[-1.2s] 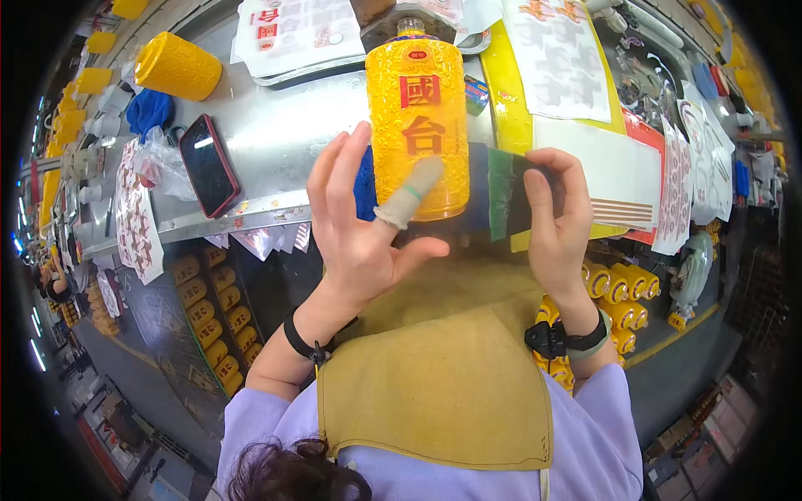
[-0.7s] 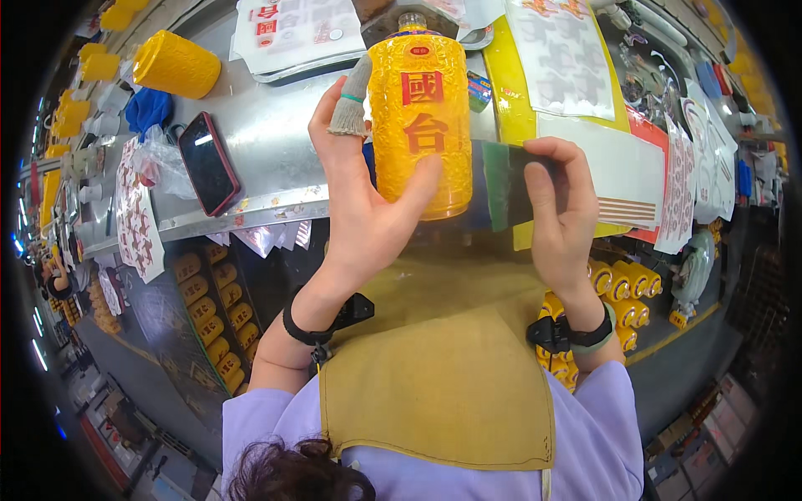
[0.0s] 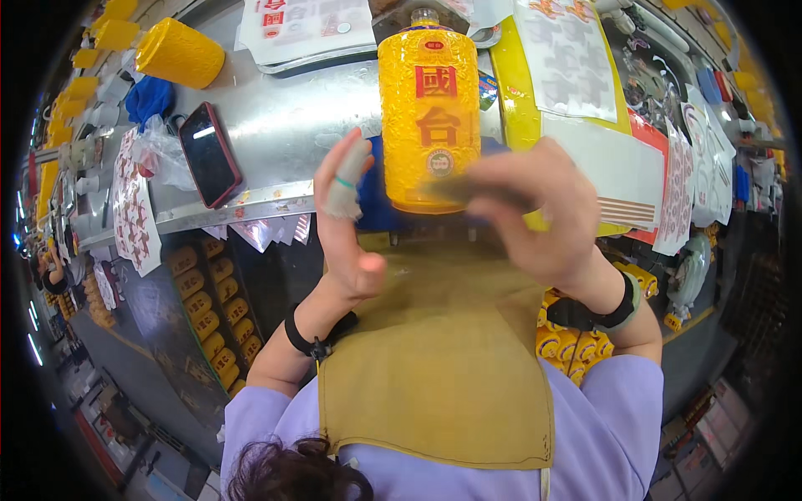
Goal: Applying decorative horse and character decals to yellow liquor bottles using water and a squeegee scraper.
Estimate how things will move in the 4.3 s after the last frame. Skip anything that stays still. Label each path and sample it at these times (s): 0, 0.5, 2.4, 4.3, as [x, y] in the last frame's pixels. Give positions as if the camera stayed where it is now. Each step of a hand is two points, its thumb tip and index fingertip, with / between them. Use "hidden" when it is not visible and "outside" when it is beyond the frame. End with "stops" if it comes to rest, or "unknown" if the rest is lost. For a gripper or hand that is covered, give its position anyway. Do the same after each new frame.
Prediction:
green and black squeegee scraper: [474, 192] [534, 186] [520, 128] outside
left hand: [383, 261]/[365, 143] [414, 198]/[388, 157] [464, 228]/[398, 102] [389, 91]/[392, 81]
right hand: [469, 202]/[472, 170] [542, 172]/[547, 149] [526, 110]/[530, 92] outside

